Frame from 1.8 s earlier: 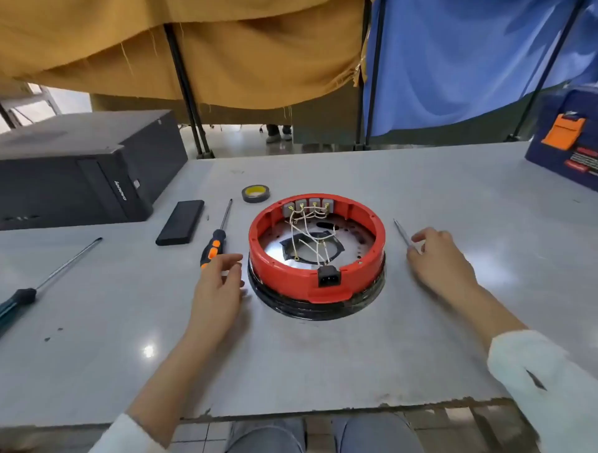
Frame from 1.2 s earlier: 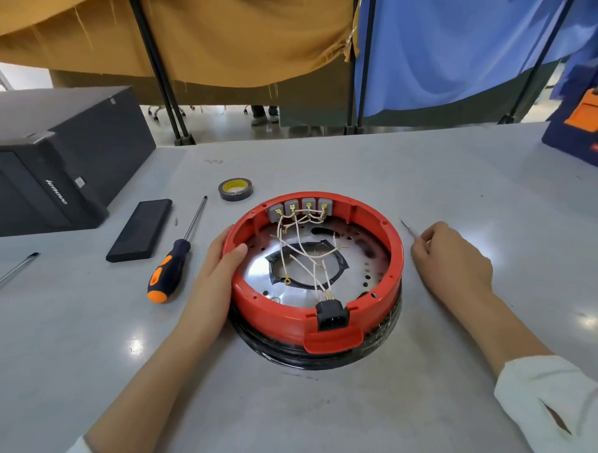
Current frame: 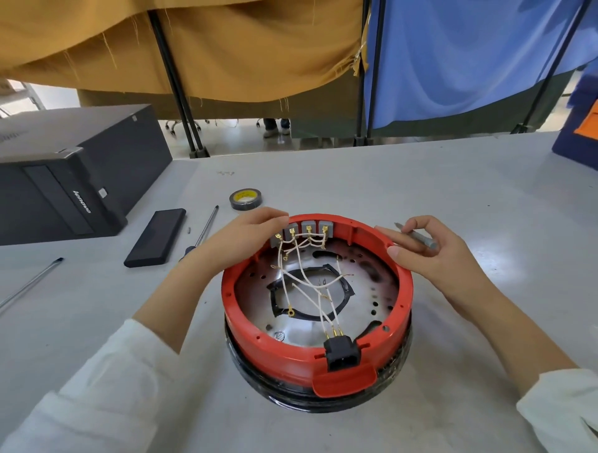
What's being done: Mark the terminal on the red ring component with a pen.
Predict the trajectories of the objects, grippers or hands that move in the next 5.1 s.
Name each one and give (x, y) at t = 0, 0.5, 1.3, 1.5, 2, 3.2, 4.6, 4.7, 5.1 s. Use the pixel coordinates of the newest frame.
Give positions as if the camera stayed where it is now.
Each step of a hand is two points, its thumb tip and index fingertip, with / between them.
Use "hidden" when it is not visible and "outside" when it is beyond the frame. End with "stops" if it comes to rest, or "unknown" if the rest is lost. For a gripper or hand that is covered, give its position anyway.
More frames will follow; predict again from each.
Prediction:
red ring appliance housing with white wires: (317, 302) (319, 335) stops
silver pen-shaped tool: (418, 236) (420, 204) (359, 219) (359, 218) (358, 221) (360, 226) (353, 219) (353, 217) (354, 213)
left hand: (289, 215)/(296, 214) (288, 237)/(292, 229) (309, 241)/(319, 239) (317, 246)/(325, 244) (318, 239)/(323, 242) (308, 240)/(325, 230) (312, 243)/(326, 231) (312, 242)/(326, 230) (327, 247)/(326, 233)
right hand: (388, 251)/(402, 238) (407, 190)/(386, 203) (329, 207)/(350, 225) (328, 203)/(352, 226) (325, 207)/(352, 227) (333, 216)/(356, 230) (328, 217)/(346, 226) stops

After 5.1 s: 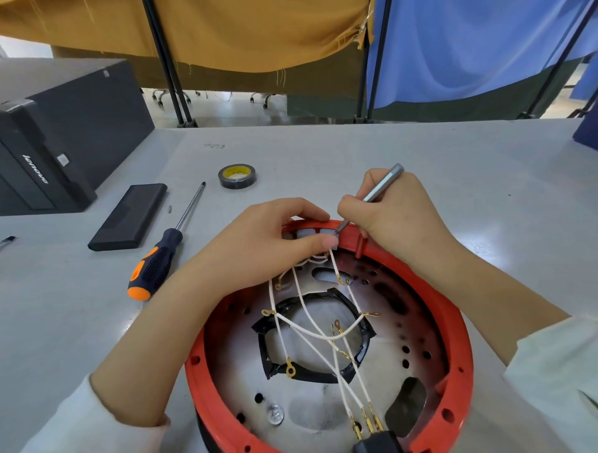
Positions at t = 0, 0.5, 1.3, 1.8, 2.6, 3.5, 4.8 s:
silver pen-shaped tool: (371, 196) (364, 190) (366, 194) (364, 190) (351, 187) (347, 187) (340, 185)
left hand: (338, 237)/(336, 219) (330, 246)/(328, 224) (329, 247)/(329, 211) (317, 251)/(324, 208) (318, 251)/(323, 216) stops
right hand: (341, 204)/(357, 211) (341, 197)/(357, 205) (344, 189)/(365, 205) (342, 179)/(358, 204) (325, 170)/(352, 202) (331, 179)/(344, 198) (323, 160)/(333, 198)

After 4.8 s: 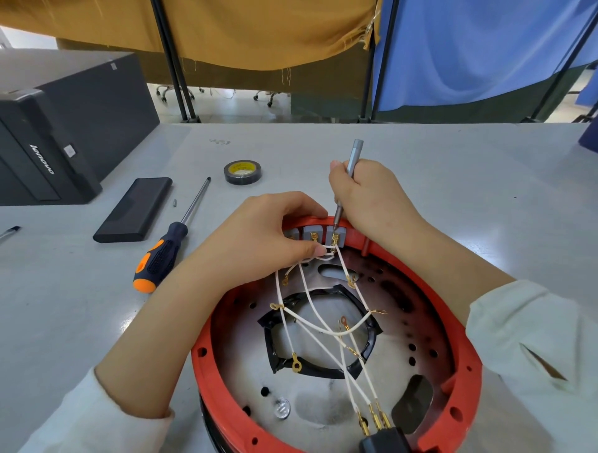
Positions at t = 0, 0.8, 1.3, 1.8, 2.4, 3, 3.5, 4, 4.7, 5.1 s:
silver pen-shaped tool: (348, 181) (371, 184) (369, 185) (359, 182) (349, 187) (355, 181) (353, 182) (347, 184) (352, 184) (346, 186)
right hand: (331, 157)/(341, 195) (353, 164)/(363, 203) (351, 167)/(368, 201) (343, 169)/(357, 198) (340, 177)/(346, 197) (327, 181)/(348, 197) (337, 174)/(358, 193) (331, 185)/(351, 190) (336, 183)/(357, 192) (329, 190)/(349, 191)

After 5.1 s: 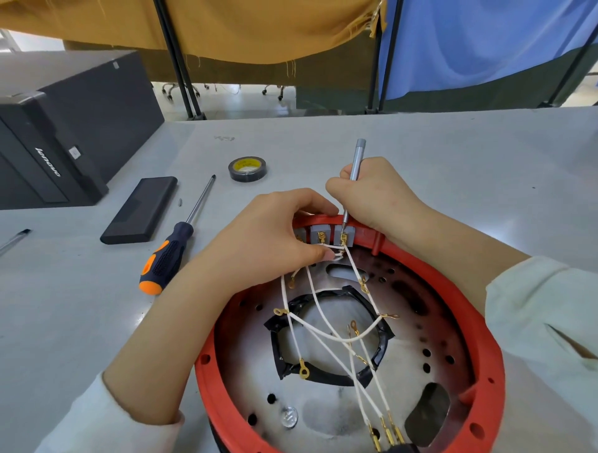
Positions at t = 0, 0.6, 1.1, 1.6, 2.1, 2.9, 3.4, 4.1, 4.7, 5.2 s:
red ring appliance housing with white wires: (345, 344) (343, 343) (343, 344) (348, 360) (350, 365) stops
silver pen-shaped tool: (353, 181) (362, 178) (369, 174) (356, 173) (348, 190) (343, 200) (345, 186) (345, 195) (345, 187) (345, 187)
left hand: (334, 250)/(339, 209) (334, 253)/(342, 211) (317, 250)/(342, 255) (324, 223)/(343, 225) (317, 224)/(344, 222) (320, 223)/(343, 233) (318, 225)/(345, 224) stops
right hand: (336, 186)/(356, 187) (344, 179)/(370, 184) (348, 172)/(374, 184) (319, 166)/(347, 189) (321, 176)/(355, 202) (315, 186)/(347, 210) (327, 180)/(354, 192) (317, 182)/(346, 208) (325, 179)/(353, 194) (327, 181)/(354, 192)

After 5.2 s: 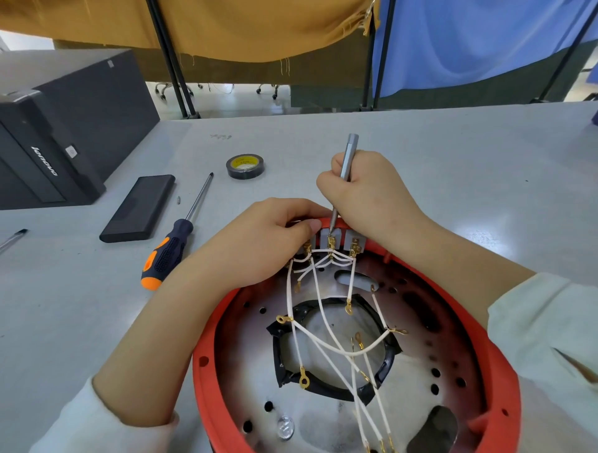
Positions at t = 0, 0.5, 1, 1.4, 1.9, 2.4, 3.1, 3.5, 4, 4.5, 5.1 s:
silver pen-shaped tool: (344, 180) (339, 181) (357, 170) (372, 193) (374, 193) (370, 186) (369, 187) (369, 187) (355, 183) (355, 185) (369, 187)
right hand: (326, 175)/(353, 185) (322, 178)/(349, 182) (329, 161)/(353, 185) (337, 186)/(365, 206) (340, 191)/(365, 205) (340, 197)/(362, 204) (341, 196)/(360, 204) (340, 191)/(360, 202) (330, 194)/(353, 196) (333, 194)/(354, 194) (341, 192)/(365, 201)

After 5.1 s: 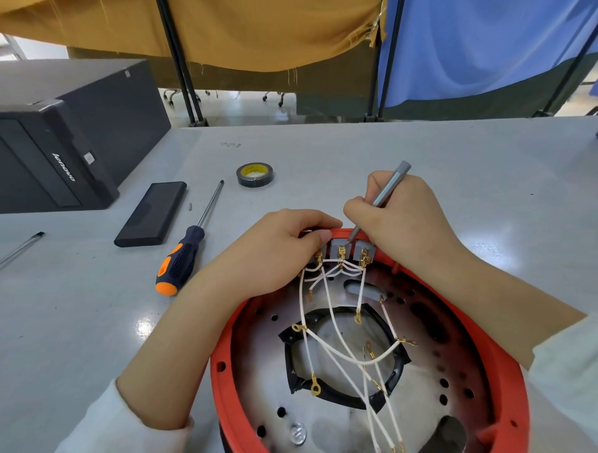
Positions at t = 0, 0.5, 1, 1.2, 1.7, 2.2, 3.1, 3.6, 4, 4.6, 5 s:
silver pen-shaped tool: (379, 200) (368, 195) (354, 196) (353, 196) (370, 193) (366, 194) (355, 194) (363, 194) (361, 193) (354, 195) (351, 196)
right hand: (352, 204)/(375, 214) (343, 203)/(365, 207) (333, 202)/(356, 206) (332, 202)/(355, 206) (340, 177)/(371, 207) (343, 178)/(376, 208) (334, 188)/(362, 198) (341, 183)/(372, 204) (340, 181)/(369, 203) (334, 191)/(357, 201) (330, 191)/(351, 200)

